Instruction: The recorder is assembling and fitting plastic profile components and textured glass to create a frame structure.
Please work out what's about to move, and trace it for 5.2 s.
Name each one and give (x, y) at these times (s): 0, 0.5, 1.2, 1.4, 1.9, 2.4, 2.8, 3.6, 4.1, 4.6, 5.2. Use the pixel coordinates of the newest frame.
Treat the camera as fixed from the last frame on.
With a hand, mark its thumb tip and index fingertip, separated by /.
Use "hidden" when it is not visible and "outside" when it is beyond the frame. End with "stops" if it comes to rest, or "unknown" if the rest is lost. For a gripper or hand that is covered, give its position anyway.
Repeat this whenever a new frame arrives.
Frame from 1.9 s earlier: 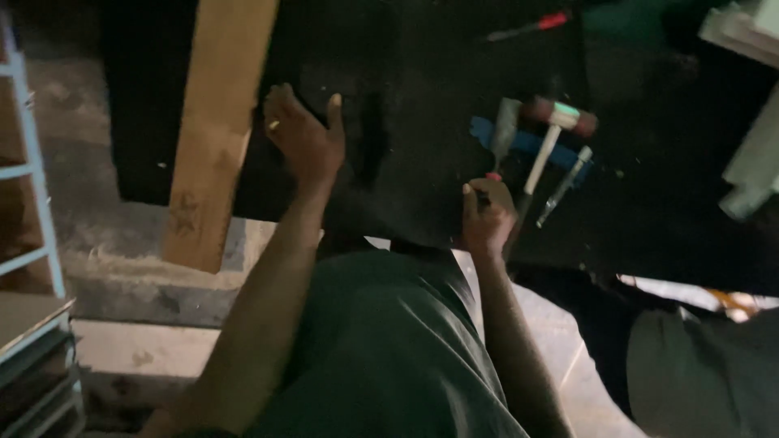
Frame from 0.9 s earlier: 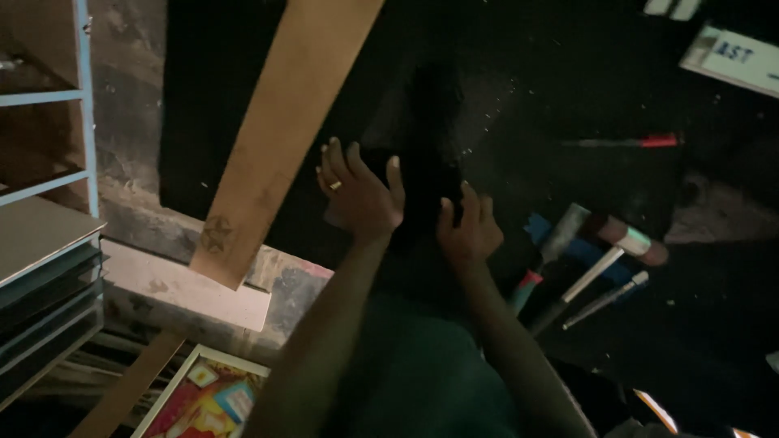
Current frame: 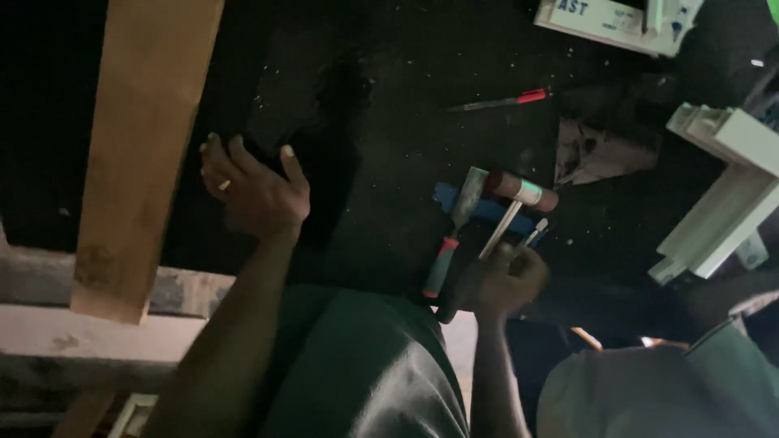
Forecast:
metal glass cutter: (527, 245) (604, 289) (409, 161) (386, 170) (320, 163) (306, 162) (298, 164) (296, 159) (288, 162) (279, 163) (288, 162)
right hand: (499, 244)/(512, 244) (581, 256)/(580, 232) (359, 145)/(342, 137) (331, 151)/(332, 124) (267, 164)/(286, 92) (252, 163)/(264, 83) (256, 147)/(246, 93) (269, 140)/(256, 106) (255, 141)/(251, 118) (252, 137)/(255, 122) (269, 140)/(274, 124)

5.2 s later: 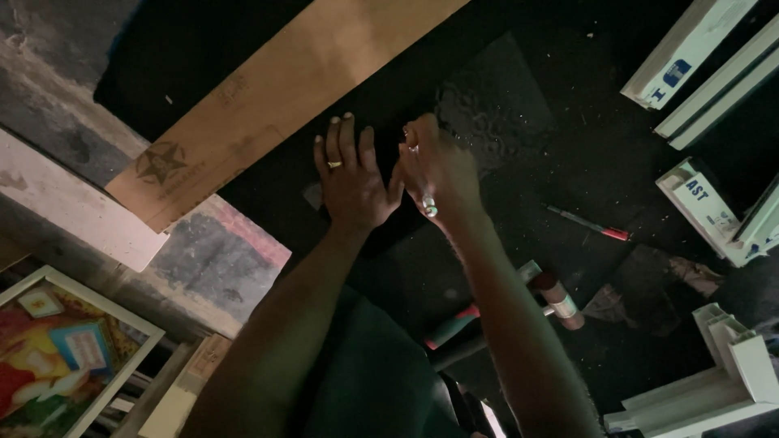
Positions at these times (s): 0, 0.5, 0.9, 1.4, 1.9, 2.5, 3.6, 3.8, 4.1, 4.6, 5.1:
metal glass cutter: (421, 179) (434, 193) (447, 214) (565, 301) (504, 301) (455, 276) (465, 288) stops
large textured glass pane: (449, 129) (449, 129) (449, 129) (449, 129) (449, 129) (449, 129) (449, 129) (449, 129) (371, 186) (364, 201) (300, 245)
rectangular textured glass offcut: hidden hidden hidden hidden (419, 198) (419, 198) (423, 213) (428, 220) (488, 216) (504, 251) (468, 365)
left hand: (401, 163)/(365, 127) (402, 158)/(364, 125) (402, 159)/(365, 126) (405, 164)/(370, 131) (406, 159)/(372, 122) (403, 179)/(371, 127) (348, 184)/(357, 141) (346, 183)/(358, 135) (346, 191)/(358, 131) (338, 204)/(343, 133) (323, 234)/(337, 162)
right hand: (402, 146)/(415, 136) (421, 158)/(430, 156) (434, 177)/(443, 176) (530, 265)/(529, 264) (500, 303)/(504, 283) (410, 275)/(445, 268) (396, 210)/(446, 194) (436, 207)/(487, 191) (432, 200)/(486, 193) (459, 242)/(500, 246) (440, 313)/(457, 319)

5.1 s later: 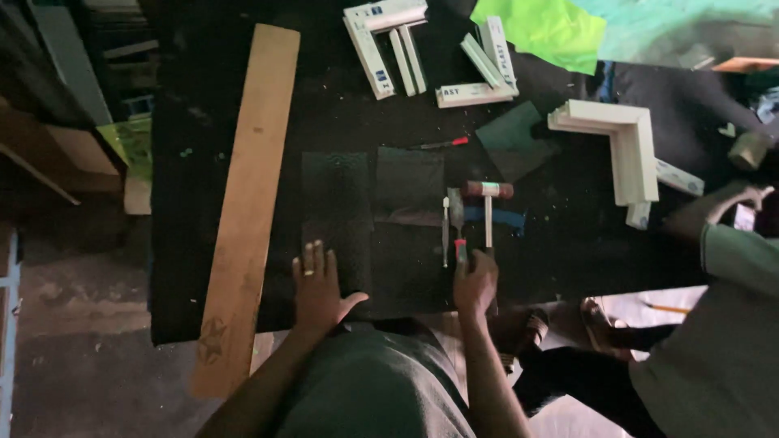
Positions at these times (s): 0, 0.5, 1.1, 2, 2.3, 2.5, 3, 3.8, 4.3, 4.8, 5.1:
metal glass cutter: (446, 231) (448, 243) (446, 329) (414, 310) (412, 305) (410, 301) (400, 299) (431, 312) (455, 260) stops
large textured glass pane: (336, 231) (349, 244) (340, 251) (348, 301) (348, 304) (348, 301) (352, 299) (345, 293) (351, 299) (360, 302) (359, 300)
left hand: (364, 294)/(328, 255) (364, 320)/(339, 261) (357, 344)/(346, 282) (341, 363)/(342, 346) (343, 371)/(345, 347) (344, 369)/(345, 345) (346, 365)/(348, 342) (348, 357)/(352, 325) (368, 331)/(351, 294) (400, 241)/(371, 202) (400, 243)/(371, 200)
right hand: (462, 259)/(473, 252) (444, 254)/(452, 250) (436, 323)/(436, 317) (410, 298)/(403, 301) (415, 295)/(406, 301) (415, 292)/(406, 297) (400, 288)/(395, 296) (441, 288)/(440, 305) (448, 314)/(449, 322) (374, 370)/(370, 363) (387, 368)/(378, 365)

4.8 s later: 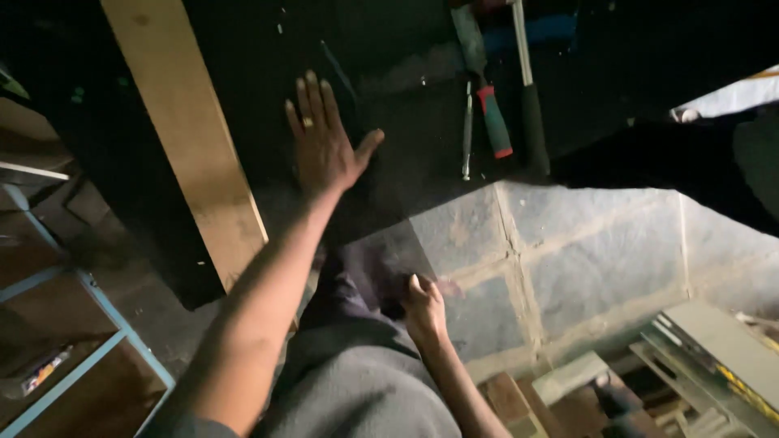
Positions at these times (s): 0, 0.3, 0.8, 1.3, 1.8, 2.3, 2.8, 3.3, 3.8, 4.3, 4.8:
large textured glass pane: (369, 213) (370, 209) (373, 231) (376, 226) (391, 233) (434, 199) (410, 135) (394, 125) (405, 120) (413, 148) (388, 141)
square textured glass piece: hidden hidden (341, 121) (333, 117) (345, 160) (307, 173) (299, 163) (299, 165) (310, 167) (209, 186) (103, 103)
left hand: (381, 131)/(322, 85) (385, 132)/(324, 82) (393, 130)/(334, 77) (392, 135)/(336, 82) (367, 141)/(335, 107) (339, 210)/(305, 163) (335, 213)/(290, 142) (323, 211)/(284, 134) (314, 189)/(253, 153) (192, 178)/(193, 187) (117, 129)/(128, 138)
right hand: (406, 283)/(401, 276) (422, 275)/(411, 274) (400, 260)/(396, 261) (412, 253)/(407, 250) (429, 254)/(422, 251) (481, 218)/(474, 211) (478, 156)/(469, 154) (448, 105)/(443, 114) (457, 120)/(448, 116) (470, 140)/(465, 130) (441, 145)/(436, 143)

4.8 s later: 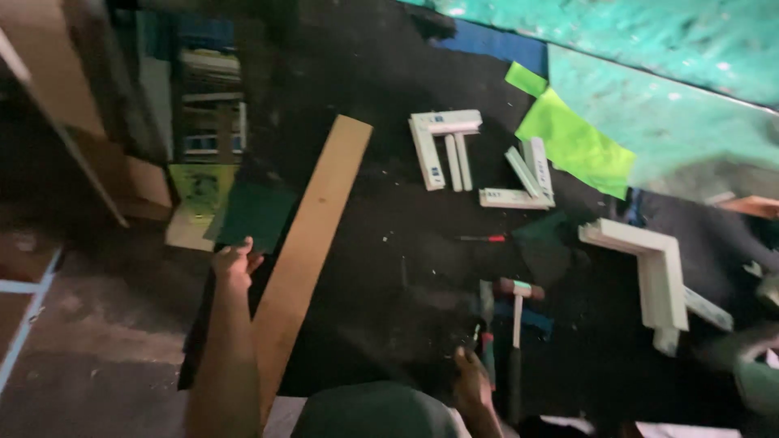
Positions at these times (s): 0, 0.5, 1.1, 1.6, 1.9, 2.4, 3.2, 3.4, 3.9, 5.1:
large textured glass pane: (426, 328) (425, 315) (405, 308) (406, 328) (412, 326) (375, 327) (373, 313) (372, 314) (366, 310) (366, 331)
rectangular textured glass offcut: (448, 262) (448, 262) (448, 262) (448, 262) (448, 262) (457, 270) (478, 250) stops
long wooden plank: (304, 255) (304, 255) (304, 255) (304, 255) (304, 255) (304, 255) (304, 255) (304, 255) (304, 255) (296, 279)
white L-shaped plastic profile with blue logos: (421, 124) (421, 124) (421, 124) (421, 124) (421, 124) (421, 124) (421, 124) (421, 124) (428, 119) (379, 200)
left hand: (249, 237)/(248, 243) (293, 249)/(284, 271) (370, 314)/(359, 317) (373, 331)/(355, 296) (395, 306)/(378, 275) (343, 314)/(338, 313) (331, 310)/(326, 324) (334, 313)/(327, 333) (338, 317)/(323, 332) (325, 287)/(280, 263)
right hand: (466, 349)/(459, 346) (453, 330)/(445, 330) (432, 311)/(423, 313) (422, 293)/(422, 304) (411, 287)/(416, 292) (434, 305)/(447, 287) (429, 266)/(449, 259) (430, 230)/(449, 220) (426, 175)/(441, 164) (432, 226)/(430, 207)

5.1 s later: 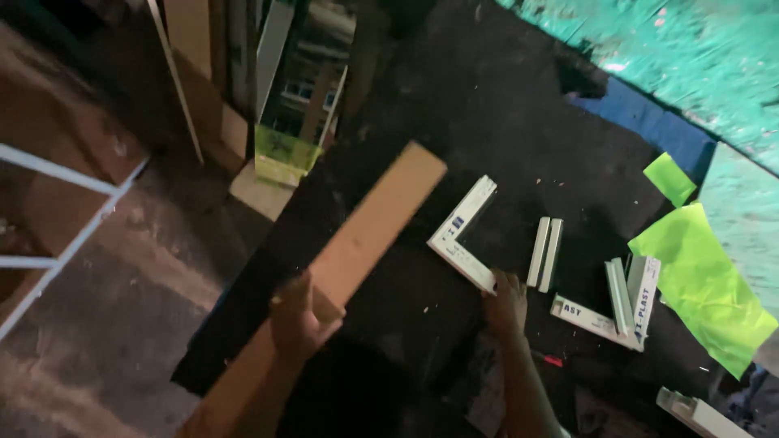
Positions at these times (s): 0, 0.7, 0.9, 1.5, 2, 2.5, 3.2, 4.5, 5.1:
large textured glass pane: (359, 383) (359, 383) (413, 391) (419, 395) (440, 392) (517, 423) (549, 397) (431, 352) (433, 359)
long wooden plank: (313, 298) (334, 286) stops
white L-shaped plastic profile with blue logos: (442, 241) (408, 299) (430, 287) (430, 287) (430, 287) (401, 298) (371, 398) stops
left hand: (342, 313)/(309, 269) (394, 336)/(376, 296) (413, 357)/(404, 319) (416, 362)/(392, 342) (424, 354)/(417, 353) (432, 318)/(431, 287) (392, 408)/(391, 376) (397, 379)/(379, 340) (398, 375)/(380, 336)
right hand: (487, 295)/(494, 273) (459, 343)/(465, 315) (459, 382)/(476, 368) (447, 403)/(463, 401) (467, 417)/(465, 413) outside (550, 427)/(553, 416) (442, 312)/(442, 310) (441, 319)/(442, 314)

